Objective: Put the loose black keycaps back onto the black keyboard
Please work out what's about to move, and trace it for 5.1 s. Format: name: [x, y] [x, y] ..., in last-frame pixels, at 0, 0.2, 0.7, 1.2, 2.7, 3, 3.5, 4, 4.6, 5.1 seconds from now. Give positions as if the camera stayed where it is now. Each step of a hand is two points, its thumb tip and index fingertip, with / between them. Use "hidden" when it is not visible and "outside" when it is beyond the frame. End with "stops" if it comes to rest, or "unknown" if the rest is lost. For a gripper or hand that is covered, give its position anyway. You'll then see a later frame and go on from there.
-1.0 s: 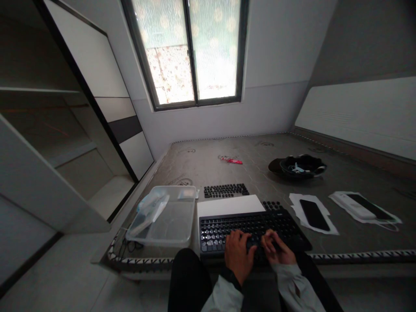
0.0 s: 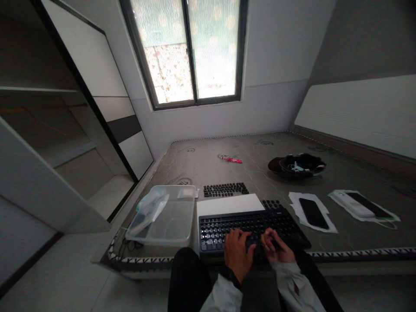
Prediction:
black keycap puller tool: [275, 244] [275, 245] [275, 244] [270, 234] [254, 225] [258, 225] [257, 226] [264, 224] [257, 226] [258, 213]
right hand: [273, 233]/[267, 235] [274, 232]/[267, 235] [274, 232]/[268, 235] [270, 223]/[267, 231] [249, 212]/[252, 224] [254, 211]/[257, 224] [252, 212]/[254, 225] [259, 210]/[260, 222] [252, 212]/[253, 224] [247, 212]/[250, 223]

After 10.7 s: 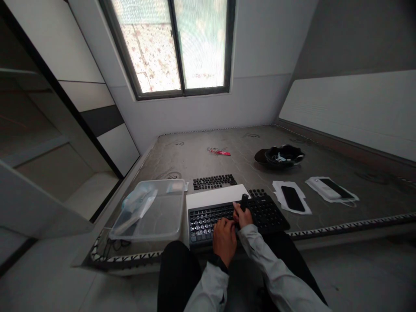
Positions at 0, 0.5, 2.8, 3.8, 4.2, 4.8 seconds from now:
black keycap puller tool: [244, 203] [243, 213] [249, 219] [243, 229] stops
right hand: [233, 203]/[237, 215] [237, 201]/[241, 213] [240, 212]/[242, 225] [239, 224]/[236, 218] [241, 224]/[236, 219] [242, 226]/[235, 220]

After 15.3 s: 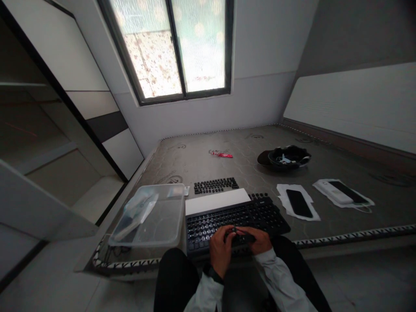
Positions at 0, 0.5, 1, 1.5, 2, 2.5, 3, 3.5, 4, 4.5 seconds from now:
black keycap puller tool: [244, 239] [244, 238] [243, 238] [244, 241] [253, 242] [254, 240] [252, 232] [251, 227] [251, 224] [254, 223]
black keycap: hidden hidden [234, 228] [234, 230] [228, 234] [229, 232] [229, 228] [218, 200] [225, 181] hidden
left hand: [232, 234]/[235, 229] [231, 233]/[234, 228] [232, 232]/[234, 228] [232, 233]/[234, 229] [234, 234]/[231, 228] [235, 232]/[233, 227] [235, 230]/[231, 225] [220, 201]/[215, 198] [225, 183]/[225, 181] [227, 189]/[227, 187]
right hand: [241, 235]/[236, 229] [241, 233]/[235, 229] [240, 232]/[235, 228] [242, 235]/[235, 230] [250, 237]/[242, 232] [252, 233]/[244, 228] [250, 224]/[244, 221] [250, 219]/[245, 215] [248, 215]/[244, 211] [249, 214]/[245, 210]

